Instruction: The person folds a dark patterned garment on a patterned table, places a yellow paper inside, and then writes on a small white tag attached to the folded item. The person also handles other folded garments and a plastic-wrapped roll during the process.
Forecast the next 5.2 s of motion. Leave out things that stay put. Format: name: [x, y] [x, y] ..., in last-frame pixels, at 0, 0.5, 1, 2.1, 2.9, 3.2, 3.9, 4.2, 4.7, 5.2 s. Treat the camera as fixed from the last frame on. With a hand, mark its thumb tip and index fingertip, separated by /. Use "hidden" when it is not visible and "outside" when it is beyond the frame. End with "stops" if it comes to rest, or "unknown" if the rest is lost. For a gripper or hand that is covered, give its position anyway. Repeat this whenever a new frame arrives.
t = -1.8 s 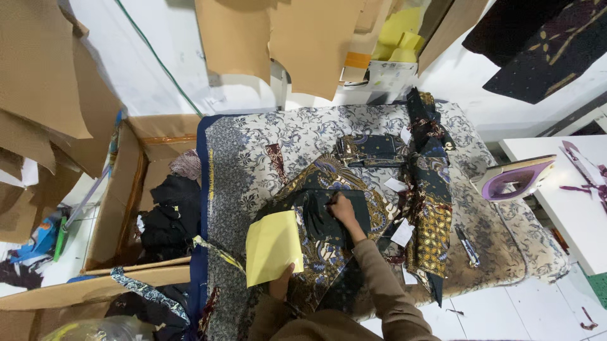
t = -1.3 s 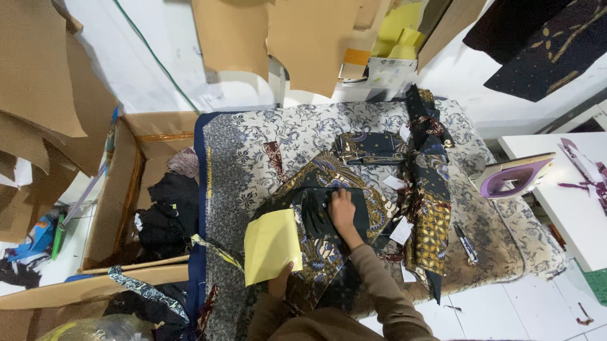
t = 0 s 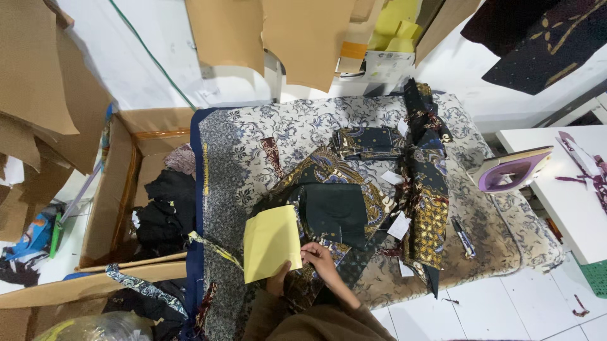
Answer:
yellow paper sheet: [272, 242] [283, 246] [298, 250] [450, 206] [489, 217] stops
small white tag: [405, 269] [405, 269] [405, 269] [405, 269] [405, 269] [405, 269] [394, 265] [387, 264] [395, 262] [394, 260]
left hand: [291, 258]/[292, 248] [303, 265]/[300, 252] [313, 280]/[308, 263] [306, 255]/[300, 240] [234, 259]/[245, 250] [220, 261]/[226, 251] [395, 270]/[387, 249] [381, 269]/[382, 252] [392, 260]/[386, 256] [272, 216]/[256, 200]
right hand: [303, 253]/[300, 252] [312, 259]/[311, 259] [321, 266]/[324, 265] [456, 243]/[457, 242] [486, 243]/[493, 240] [412, 247]/[410, 245] [439, 230]/[443, 229] [439, 230]/[446, 229] [390, 267]/[385, 257] [387, 257]/[384, 255]

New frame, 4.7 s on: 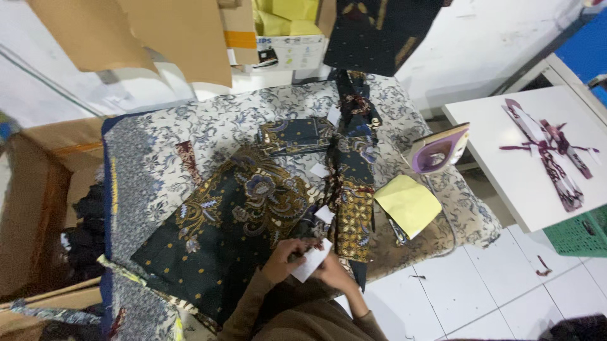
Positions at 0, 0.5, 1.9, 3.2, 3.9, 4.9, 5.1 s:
large dark batik garment: [232, 232] [238, 238] [259, 243] stops
small white tag: [312, 260] [314, 256] [294, 256] [287, 220] [268, 217] [260, 219] [262, 223]
maroon patterned fabric strip: [187, 160] [187, 160] [210, 197] [298, 232] [297, 232] [296, 226] [289, 225]
left hand: [305, 259]/[300, 256] [187, 226]/[167, 212] [214, 197]/[214, 207] [291, 245]/[298, 223] [273, 224]/[250, 196] [260, 225]/[253, 216] [269, 228]/[267, 219]
right hand: [315, 263]/[309, 254] [309, 254]/[306, 252] [312, 253]/[304, 250] [281, 261]/[292, 237] [302, 264]/[309, 264] [292, 256]/[284, 250] [288, 244]/[284, 231]

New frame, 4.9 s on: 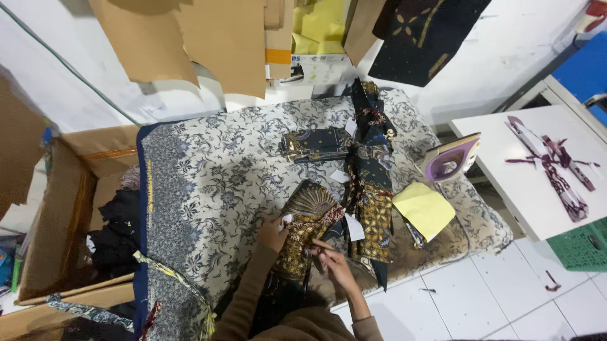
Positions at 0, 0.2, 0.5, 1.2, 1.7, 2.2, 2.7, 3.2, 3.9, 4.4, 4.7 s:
large dark batik garment: [299, 242] [299, 242] [299, 242] [299, 242] [299, 242] [299, 242] [299, 242] [301, 239] [282, 250] outside outside
small white tag: [286, 221] [291, 224] [310, 242] [320, 240] [309, 234] [302, 233] [303, 238] [305, 230] [319, 249] [85, 317] outside
maroon patterned fabric strip: [322, 227] [317, 226] [326, 225] [331, 228] [326, 230] [315, 226] [309, 224] [297, 208] [302, 241] outside outside
left hand: [287, 227]/[280, 218] [298, 228]/[295, 220] [310, 242]/[308, 236] [318, 246]/[317, 237] [310, 240]/[313, 230] [306, 236]/[305, 229] [304, 223]/[304, 217] [294, 208]/[287, 202] [279, 264]/[269, 244] outside outside
right hand: [321, 255]/[312, 249] [316, 243]/[311, 232] [302, 244]/[299, 243] [324, 239]/[316, 241] [312, 244]/[310, 241] [309, 249]/[310, 242] [315, 253]/[319, 243] [307, 265]/[311, 256] [297, 258]/[302, 251] [241, 273]/[233, 265] [264, 262]/[257, 257]

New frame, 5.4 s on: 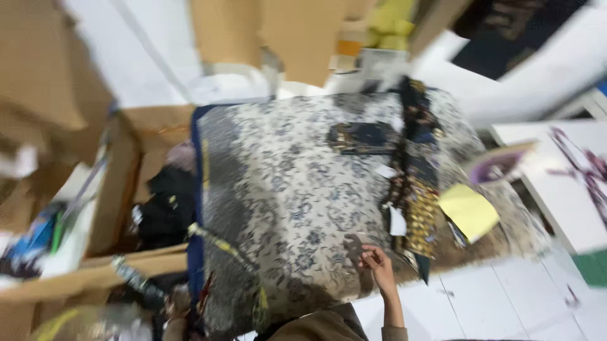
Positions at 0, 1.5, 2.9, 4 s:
gold and black batik bundle: [419, 204] [354, 204] [359, 203] hidden
dark tied batik bundle: [418, 112] [418, 112] [418, 112] [376, 184]
left hand: [186, 314]/[176, 306] [342, 211]/[331, 209] [354, 187]/[332, 198] [355, 192]/[352, 184]
right hand: [364, 253]/[361, 247] [381, 234]/[375, 220] [424, 182]/[425, 178] [407, 230]/[404, 224]

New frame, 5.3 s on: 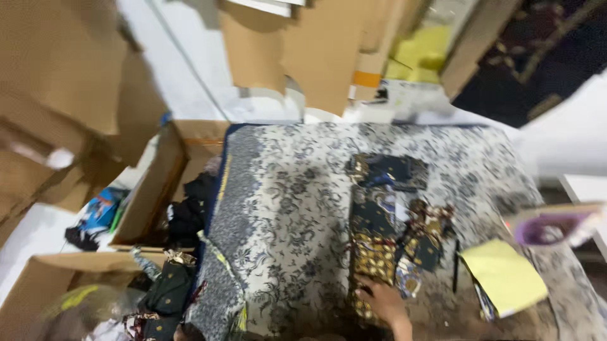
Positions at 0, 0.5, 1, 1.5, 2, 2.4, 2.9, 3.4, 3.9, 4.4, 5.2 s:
gold and black batik bundle: [373, 246] [384, 252] [398, 244] [398, 244] [398, 244] [398, 244] [398, 244] [398, 244] [393, 245] [373, 249] [375, 249]
dark tied batik bundle: [169, 296] outside stops
long yellow-grey fabric strip: [228, 270] [223, 255] [334, 254] [382, 285] [360, 269] [338, 290] [350, 303] [413, 331] [332, 296] stops
maroon patterned fabric strip: [196, 294] [208, 276] hidden hidden hidden hidden hidden [409, 290] [412, 289] [399, 291] outside
left hand: [141, 307]/[146, 294] [233, 265]/[224, 264] [395, 304]/[396, 306] [399, 300]/[403, 282] [327, 220]/[312, 201] [190, 273]/[155, 274] [216, 305]/[195, 296] [228, 314]/[214, 308] [383, 249]/[355, 230] [367, 248]/[340, 237] [372, 254]/[356, 244]
right hand: [356, 290]/[357, 275] [366, 309]/[364, 285] [402, 303]/[389, 286] [451, 280]/[433, 260] [370, 307]/[363, 305] [438, 299]/[432, 294] [461, 294]/[461, 292] outside [472, 314]/[470, 303] [410, 306]/[409, 287] outside

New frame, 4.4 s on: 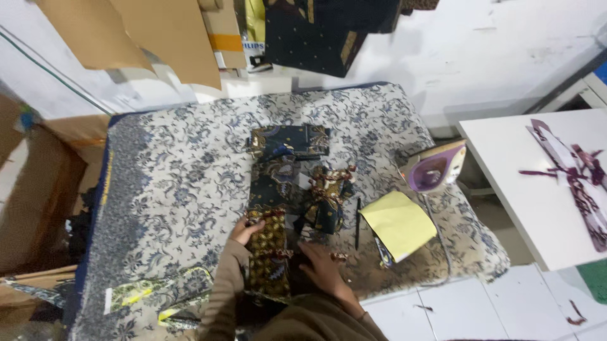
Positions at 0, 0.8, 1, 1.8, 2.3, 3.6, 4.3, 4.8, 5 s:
gold and black batik bundle: [268, 220] [272, 219] [265, 218] [208, 200] stops
long yellow-grey fabric strip: [185, 303] [185, 303] [185, 303] [185, 303] [185, 303] [185, 303] [184, 242] [210, 253] [210, 253]
maroon patterned fabric strip: [299, 255] [381, 297] [362, 300] hidden hidden hidden hidden hidden hidden
blue and white box cutter: [383, 253] [383, 253] [383, 253] [381, 253] [379, 253] [374, 238] [297, 245] hidden hidden
left hand: [265, 219]/[244, 213] [268, 225]/[258, 218] [260, 226]/[251, 216] [286, 193]/[285, 174] [287, 161]/[295, 137] [258, 276]/[259, 270] [190, 235]/[186, 228] [22, 318]/[5, 318] outside
right hand: [304, 267]/[302, 250] [384, 296]/[377, 281] [386, 296]/[382, 281] [351, 243]/[362, 243] [350, 240]/[360, 243] [370, 247]/[381, 237] [282, 252]/[282, 252] [207, 279]/[210, 283] [186, 275]/[193, 280]

